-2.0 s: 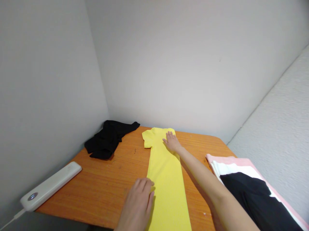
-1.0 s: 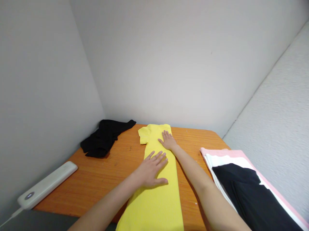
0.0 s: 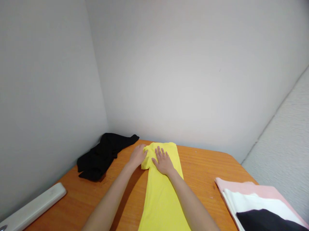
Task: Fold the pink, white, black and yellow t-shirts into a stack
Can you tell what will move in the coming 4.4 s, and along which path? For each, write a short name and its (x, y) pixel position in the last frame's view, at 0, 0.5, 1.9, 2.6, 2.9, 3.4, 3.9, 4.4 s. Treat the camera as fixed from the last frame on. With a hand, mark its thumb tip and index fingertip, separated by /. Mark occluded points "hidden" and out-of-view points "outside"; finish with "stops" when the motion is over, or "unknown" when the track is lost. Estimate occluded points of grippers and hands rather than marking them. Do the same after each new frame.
yellow t-shirt: (162, 183) (161, 176) (166, 177) (161, 182) (159, 182) (159, 181) (162, 179) (160, 230)
left hand: (147, 152)/(148, 148) (145, 150)/(143, 150) (151, 158)/(157, 153) (164, 166)/(161, 158) stops
right hand: (152, 160)/(156, 150) (152, 160)/(155, 148) (145, 181)/(148, 169) (154, 144)/(155, 145) (147, 145)/(152, 144) (150, 139)/(153, 143) (164, 142)/(164, 142) (159, 157)/(158, 150)

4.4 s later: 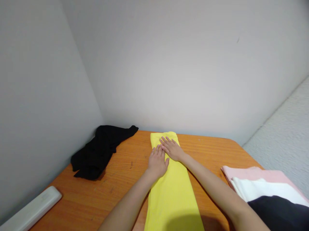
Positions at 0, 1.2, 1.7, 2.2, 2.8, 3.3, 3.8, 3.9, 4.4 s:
yellow t-shirt: (171, 180) (171, 180) (171, 180) (171, 180) (171, 180) outside outside outside (168, 200)
left hand: (169, 158)/(164, 148) (167, 155)/(166, 148) (167, 188)/(168, 171) (166, 197)/(169, 178) outside unknown
right hand: (162, 148)/(160, 140) (168, 183)/(172, 164) (167, 210)/(171, 180) (170, 220)/(171, 187) outside unknown

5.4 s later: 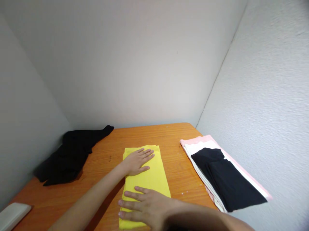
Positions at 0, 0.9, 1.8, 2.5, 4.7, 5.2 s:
yellow t-shirt: (146, 180) (146, 180) (141, 184) (224, 169) outside outside
left hand: (149, 169)/(156, 156) (152, 176)/(158, 162) (138, 160)/(130, 161) (208, 139)/(199, 136) (162, 168)/(162, 154) (77, 174)/(74, 165)
right hand: outside/(122, 216) outside (172, 224)/(181, 220) (298, 199)/(302, 197) unknown

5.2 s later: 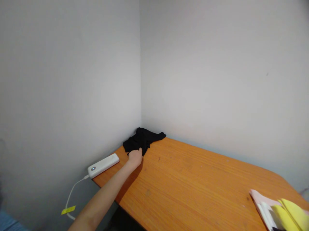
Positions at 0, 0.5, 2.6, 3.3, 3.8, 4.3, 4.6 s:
black t-shirt with white logo: (140, 141) (160, 171) outside hidden outside (183, 187) (185, 176)
left hand: (142, 155)/(141, 149) (185, 214)/(192, 194) (116, 107)/(115, 103) (135, 128)/(132, 126) unknown

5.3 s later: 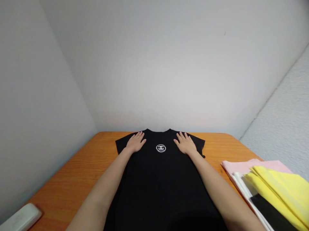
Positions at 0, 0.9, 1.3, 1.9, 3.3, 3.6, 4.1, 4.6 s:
black t-shirt with white logo: (162, 176) (162, 176) (162, 176) (163, 197) (157, 198) (155, 204) stops
left hand: (146, 140)/(144, 134) (146, 140)/(144, 134) (146, 140)/(144, 134) (134, 141)/(136, 138) (115, 142)/(111, 139) (136, 157)/(132, 149) (137, 162)/(132, 151) (166, 188)/(161, 165)

